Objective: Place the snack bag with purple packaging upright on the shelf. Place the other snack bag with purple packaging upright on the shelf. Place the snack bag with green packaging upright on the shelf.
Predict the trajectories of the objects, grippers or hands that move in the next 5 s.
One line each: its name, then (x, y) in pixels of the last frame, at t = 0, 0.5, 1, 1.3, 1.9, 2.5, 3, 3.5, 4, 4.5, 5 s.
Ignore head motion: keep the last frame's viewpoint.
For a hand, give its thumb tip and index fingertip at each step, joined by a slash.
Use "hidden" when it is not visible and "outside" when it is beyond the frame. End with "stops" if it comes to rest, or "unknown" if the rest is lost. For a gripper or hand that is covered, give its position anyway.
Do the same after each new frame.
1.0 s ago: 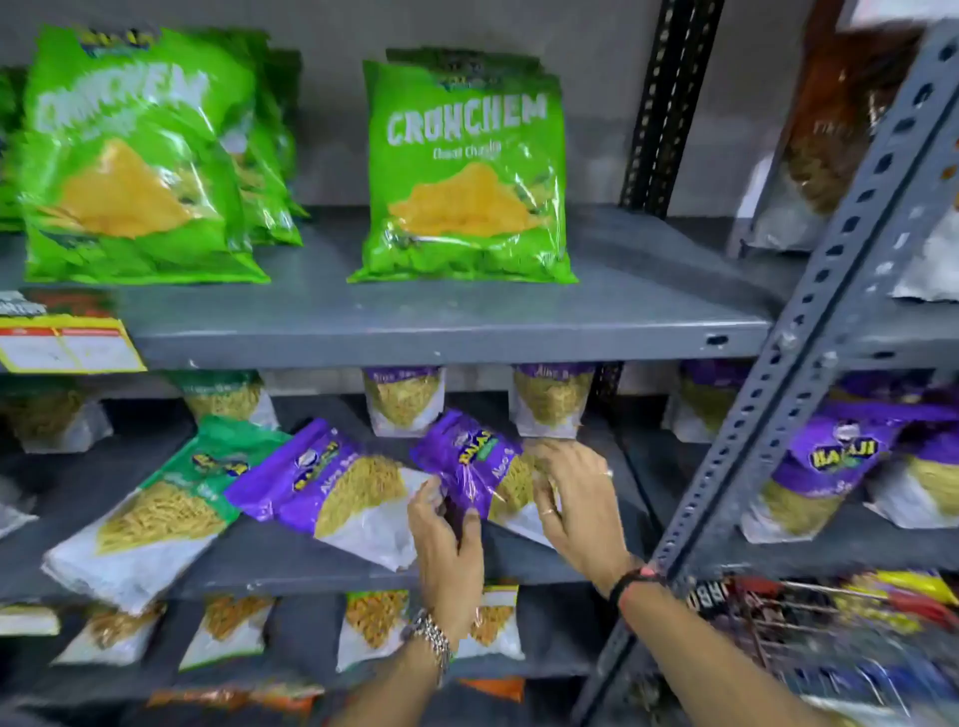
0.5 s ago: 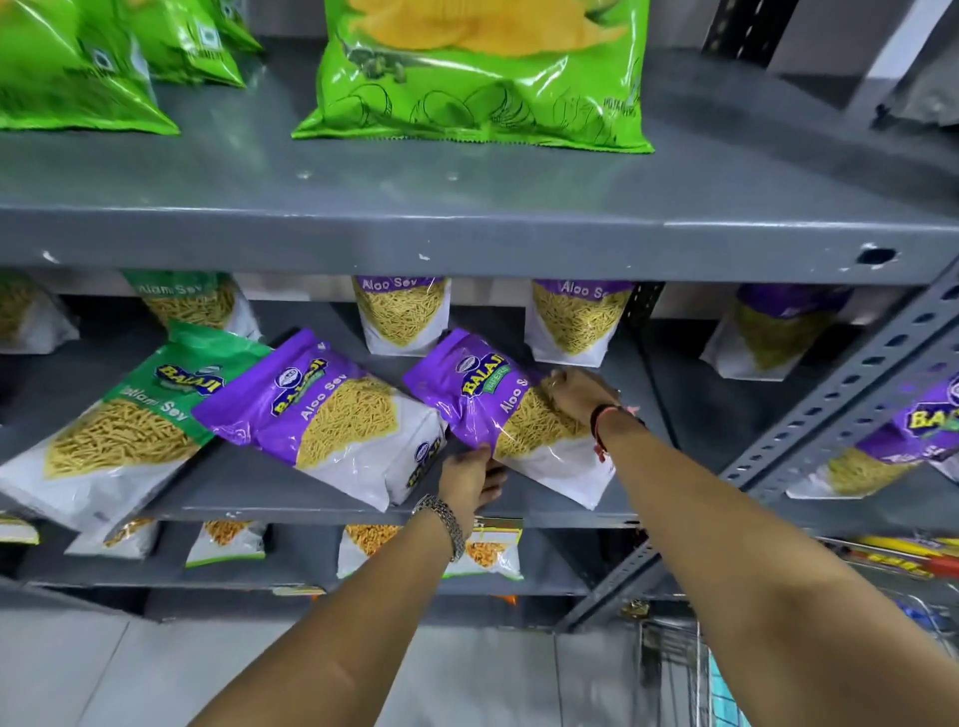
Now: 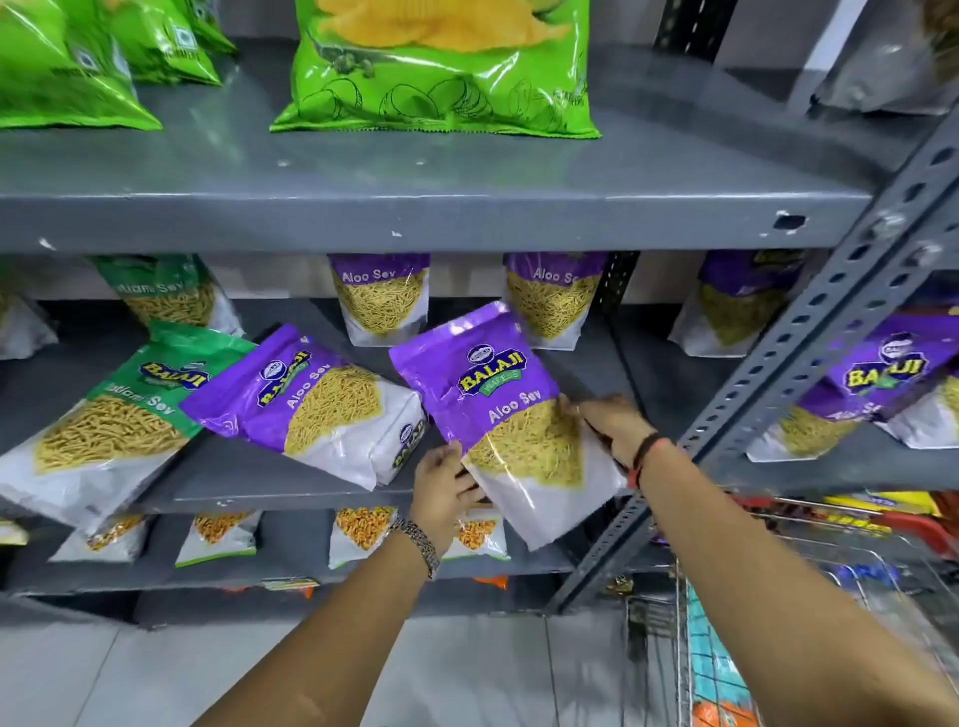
purple Aloo Sev snack bag: (506, 421) (555, 468) (567, 404) (538, 348) (558, 352) stops
purple Aloo Sev snack bag: (312, 406) (312, 406) (312, 406) (312, 406) (309, 405) (329, 412) (330, 437) (343, 432) (347, 354) stops
left hand: (461, 444)/(469, 450) (474, 463)/(476, 472) (482, 395)/(481, 410) (469, 337)/(470, 349) (256, 422)/(263, 424) (278, 446)/(297, 454) (254, 446)/(254, 466) (265, 427)/(265, 444) (276, 336)/(260, 353) (127, 362)/(132, 353) (67, 428)/(80, 462)
right hand: (552, 403)/(565, 410) (634, 511)/(635, 519) (632, 459)/(636, 455) (595, 366)/(593, 370) (416, 382)/(400, 389) (381, 384)/(402, 395) (410, 471)/(396, 492) (418, 473)/(402, 492) (424, 384)/(407, 383) (294, 467)/(274, 463) (188, 464)/(167, 474)

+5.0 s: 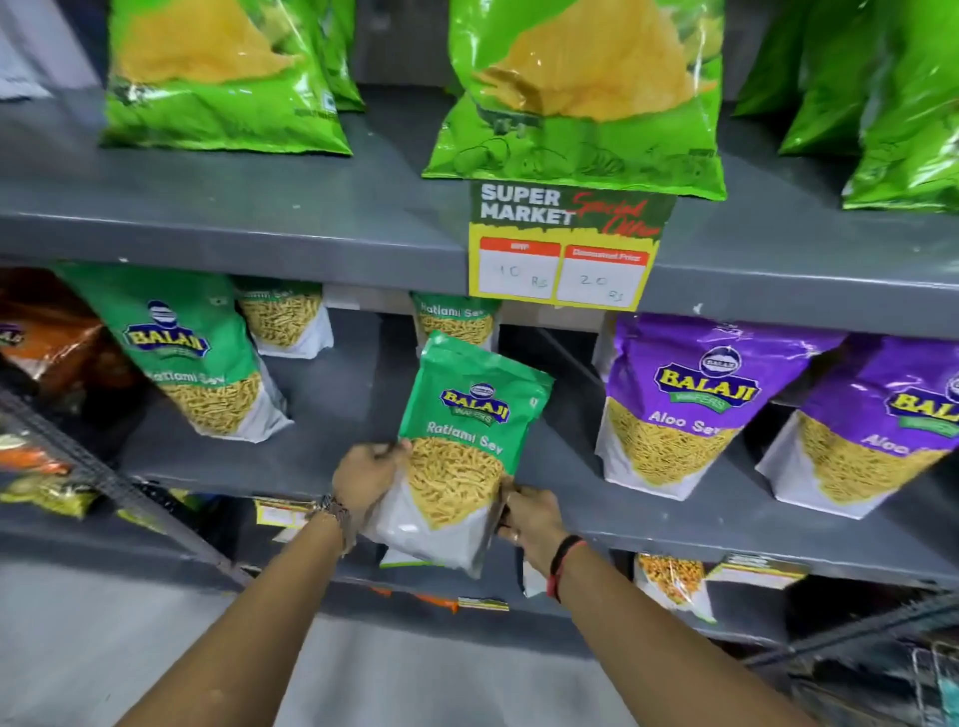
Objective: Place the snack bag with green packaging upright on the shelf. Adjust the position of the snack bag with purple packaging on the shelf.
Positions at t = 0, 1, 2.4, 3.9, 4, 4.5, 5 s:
purple Aloo Sev snack bag: (877, 424) (877, 424) (877, 424) (884, 427) (887, 426) (916, 420) (921, 421)
green Ratlami Sev snack bag: (458, 454) (519, 419) (434, 369) (427, 374) stops
left hand: (417, 438)/(407, 469) (449, 437)/(465, 446) (448, 440)/(457, 442) (840, 478)/(802, 458) (855, 485)/(825, 471) (883, 485)/(856, 464) (626, 486)/(634, 485)
right hand: (498, 485)/(492, 494) (576, 464)/(567, 465) (605, 487)/(608, 477) (910, 488)/(894, 481) (915, 488)/(910, 487) outside/(930, 461) (799, 496)/(771, 485)

